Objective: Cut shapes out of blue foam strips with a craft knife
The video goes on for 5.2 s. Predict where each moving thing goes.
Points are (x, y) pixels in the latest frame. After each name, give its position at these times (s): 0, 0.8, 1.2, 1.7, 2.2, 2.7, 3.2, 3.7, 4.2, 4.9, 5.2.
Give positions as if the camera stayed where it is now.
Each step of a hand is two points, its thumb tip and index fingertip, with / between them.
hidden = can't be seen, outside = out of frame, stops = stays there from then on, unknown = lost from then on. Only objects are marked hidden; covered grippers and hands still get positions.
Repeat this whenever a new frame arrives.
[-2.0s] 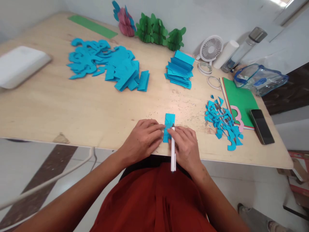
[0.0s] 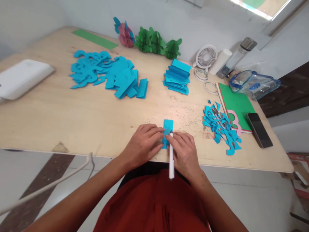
white pen-shaped craft tool: (171, 155) (171, 155) (171, 155) (171, 155) (172, 152) (171, 145) stops
right hand: (171, 146)/(164, 138) (171, 146)/(164, 137) (171, 146)/(164, 137) (172, 146)/(164, 137) (171, 143)/(166, 134) (170, 139)/(166, 129) stops

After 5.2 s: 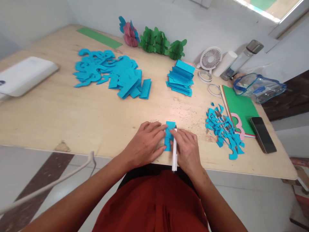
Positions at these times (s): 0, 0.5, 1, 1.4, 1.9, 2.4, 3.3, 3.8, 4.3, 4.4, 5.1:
white pen-shaped craft tool: (175, 149) (175, 157) (175, 157) (174, 157) (176, 159) (176, 159) (176, 160) (175, 160) (177, 159) (186, 155) (186, 124)
right hand: (174, 140)/(169, 132) (172, 147)/(166, 139) (173, 147)/(166, 139) (174, 147)/(166, 141) (174, 149)/(166, 141) (174, 149)/(165, 140) (172, 148)/(166, 142) (173, 148)/(166, 141) (172, 148)/(167, 140) (176, 142)/(171, 134) (171, 121)/(170, 122)

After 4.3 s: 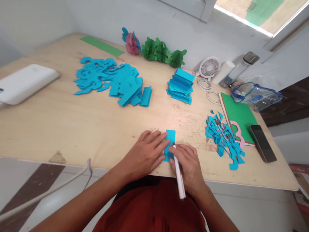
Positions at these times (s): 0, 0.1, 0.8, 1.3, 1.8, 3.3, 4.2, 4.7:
white pen-shaped craft tool: (178, 171) (187, 167) (186, 133) (186, 134) (184, 135) (189, 141) (190, 146) (192, 151)
right hand: (173, 159)/(167, 150) (177, 153)/(171, 145) (171, 131)/(170, 131) (171, 131)/(169, 132) (170, 131)/(169, 133) (175, 136)/(173, 138) (177, 140)/(174, 142) (179, 144)/(175, 145)

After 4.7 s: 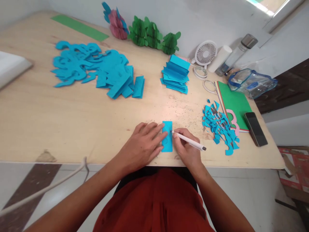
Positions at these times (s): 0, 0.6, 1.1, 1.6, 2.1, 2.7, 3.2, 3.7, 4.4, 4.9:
white pen-shaped craft tool: (189, 140) (189, 144) (189, 144) (190, 144) (192, 148) (192, 155) (190, 162) (188, 166) (186, 171) (184, 173)
right hand: (176, 134)/(172, 136) (176, 137)/(173, 139) (174, 139)/(172, 140) (175, 140)/(172, 141) (177, 142)/(175, 144) (179, 146)/(175, 148) (178, 150)/(174, 151) (176, 153)/(173, 154) (176, 156)/(172, 155) (174, 158)/(169, 159)

